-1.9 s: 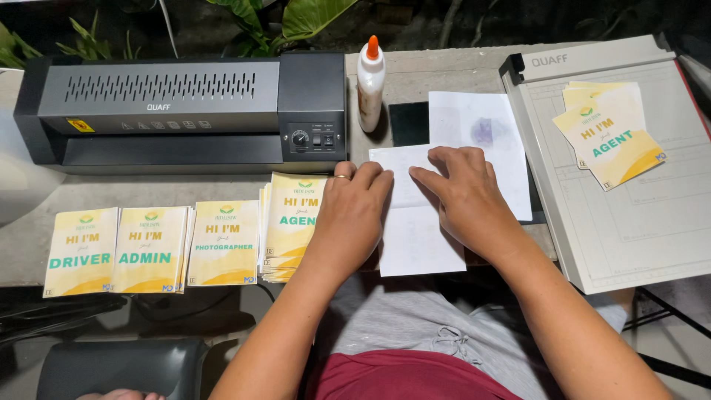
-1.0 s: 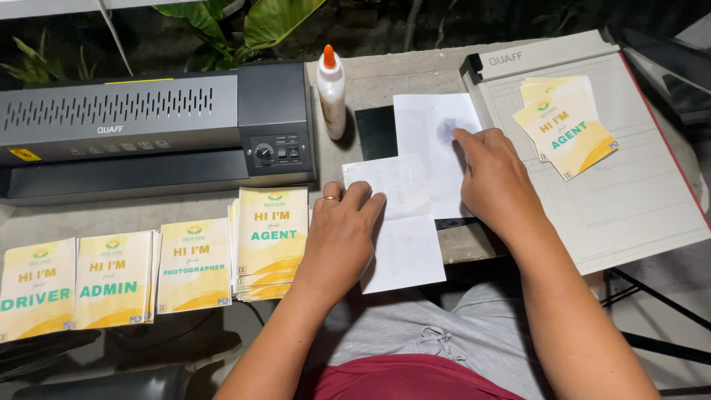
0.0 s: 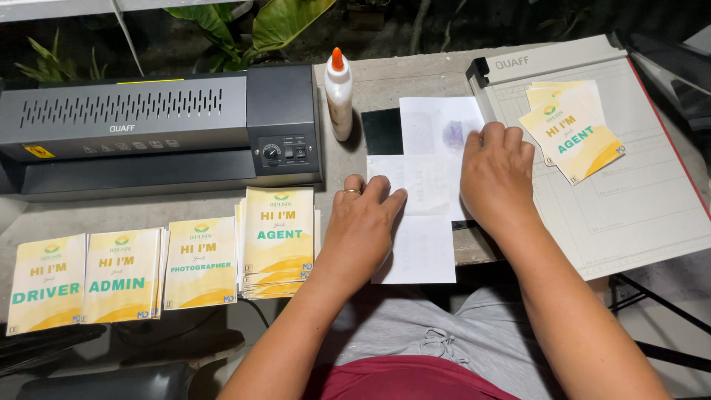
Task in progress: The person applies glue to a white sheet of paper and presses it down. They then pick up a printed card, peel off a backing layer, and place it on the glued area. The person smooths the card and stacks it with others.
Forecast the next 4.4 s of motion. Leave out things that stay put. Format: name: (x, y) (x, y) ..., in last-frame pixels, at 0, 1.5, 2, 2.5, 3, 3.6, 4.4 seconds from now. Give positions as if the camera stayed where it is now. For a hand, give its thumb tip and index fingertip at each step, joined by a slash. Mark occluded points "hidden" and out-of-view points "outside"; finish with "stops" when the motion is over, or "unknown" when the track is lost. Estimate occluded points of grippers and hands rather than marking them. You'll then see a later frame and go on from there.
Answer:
left hand: (378, 210)/(404, 199) (408, 294)/(411, 245) (408, 294)/(410, 243) (408, 291)/(409, 243) (411, 294)/(412, 243) (430, 295)/(433, 240) (417, 288)/(415, 240)
right hand: (485, 157)/(476, 143) (444, 220)/(392, 192) (436, 226)/(396, 209) (439, 180)/(401, 169) (516, 157)/(470, 108) (451, 154)/(462, 124) (391, 248)/(391, 205)

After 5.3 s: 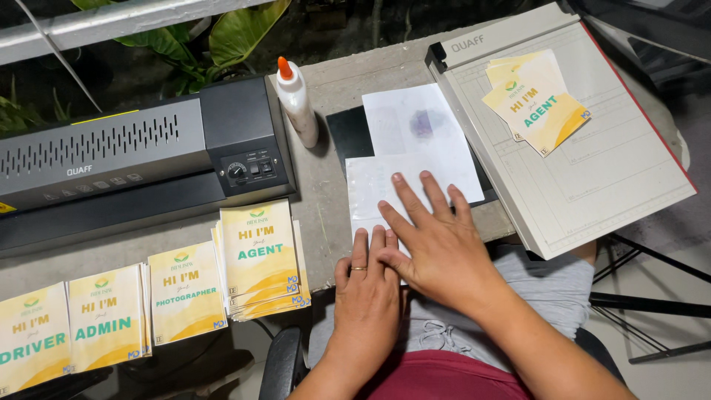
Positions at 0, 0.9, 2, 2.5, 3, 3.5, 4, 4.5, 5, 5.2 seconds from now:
right hand: (378, 257)/(382, 206) (432, 181)/(441, 159) (410, 148)/(428, 133) (374, 200)/(365, 166) (370, 227)/(356, 190) (388, 208)/(384, 172) (410, 210)/(407, 172) (412, 154)/(427, 113) (413, 168)/(416, 132) (413, 163)/(417, 124)

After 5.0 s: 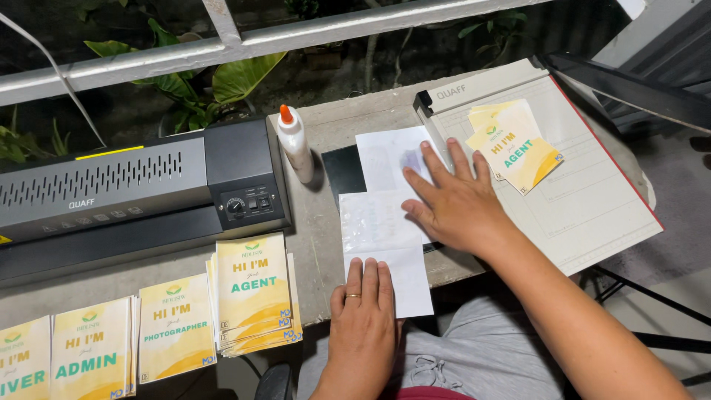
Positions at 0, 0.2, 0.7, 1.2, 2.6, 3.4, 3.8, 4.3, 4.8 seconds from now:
right hand: (404, 205)/(406, 171) (404, 200)/(408, 164) (410, 191)/(421, 159) (406, 272)/(404, 228) (412, 191)/(434, 153) (402, 198)/(407, 163) (410, 199)/(402, 177) (397, 240)/(381, 205) (389, 264)/(373, 219)

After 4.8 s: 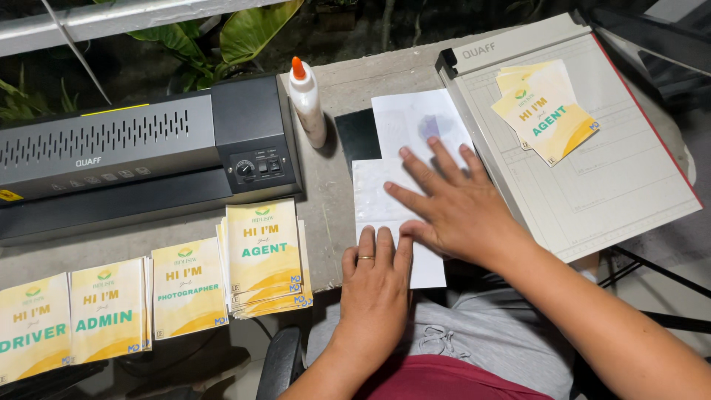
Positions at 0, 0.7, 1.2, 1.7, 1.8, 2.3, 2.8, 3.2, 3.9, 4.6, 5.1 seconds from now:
right hand: (401, 232)/(386, 185) (425, 246)/(412, 199) (377, 237)/(363, 202) (381, 205)/(366, 176) (382, 206)/(368, 174) (425, 206)/(415, 171) (427, 258)/(416, 212) (446, 243)/(433, 205) (475, 210)/(452, 187) (449, 220)/(437, 194) (445, 207)/(420, 196)

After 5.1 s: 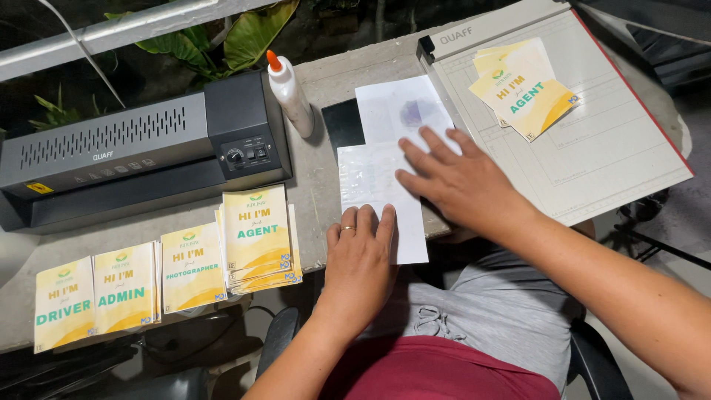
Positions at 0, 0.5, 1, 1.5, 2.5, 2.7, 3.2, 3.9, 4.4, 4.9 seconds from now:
folding AGENT card, white inside: (382, 203) (381, 204) (382, 194) (395, 213) (429, 254) (450, 249) (443, 242) (449, 286) (469, 290) (451, 278)
left hand: (381, 262)/(387, 210) (369, 264)/(385, 210) (367, 239)/(377, 241) (366, 224)/(374, 214) (356, 221)/(382, 191) (375, 265)/(375, 208) (399, 287)/(398, 272) (435, 291)/(435, 277) (474, 306)/(475, 292) (461, 301)/(458, 257)
right hand: (424, 187)/(400, 177) (455, 168)/(459, 184) (468, 177)/(476, 193) (501, 220)/(465, 174) (489, 263)/(484, 252) (507, 250)/(508, 234) (502, 258)/(507, 241) (499, 297)/(521, 265) (493, 280)/(527, 246) (467, 273)/(481, 245)

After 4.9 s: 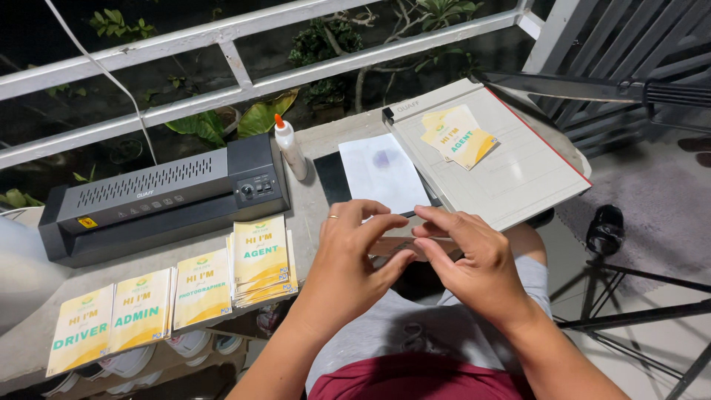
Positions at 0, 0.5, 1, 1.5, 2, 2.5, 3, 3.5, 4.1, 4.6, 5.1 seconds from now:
folding AGENT card, white inside: (404, 239) (410, 251) (410, 256) (410, 258) (415, 258) (440, 251) (475, 229) (505, 199) (495, 186) (491, 187) (497, 190)
left hand: (412, 254)/(407, 222) (399, 246)/(398, 244) (397, 252)/(403, 246) (391, 252)/(399, 245) (390, 246)/(392, 240) (418, 232)/(420, 229) (437, 206)/(441, 210) (464, 197)/(461, 190) (480, 216)/(480, 194) (486, 234)/(477, 199) (493, 235)/(481, 200)
right hand: (417, 240)/(419, 209) (420, 242)/(415, 211) (417, 245)/(418, 205) (413, 249)/(419, 200) (436, 236)/(441, 191) (461, 234)/(473, 186) (513, 212)/(524, 168) (516, 171)/(514, 137) (524, 167)/(514, 146) (499, 176)/(501, 138) (496, 182)/(486, 150)

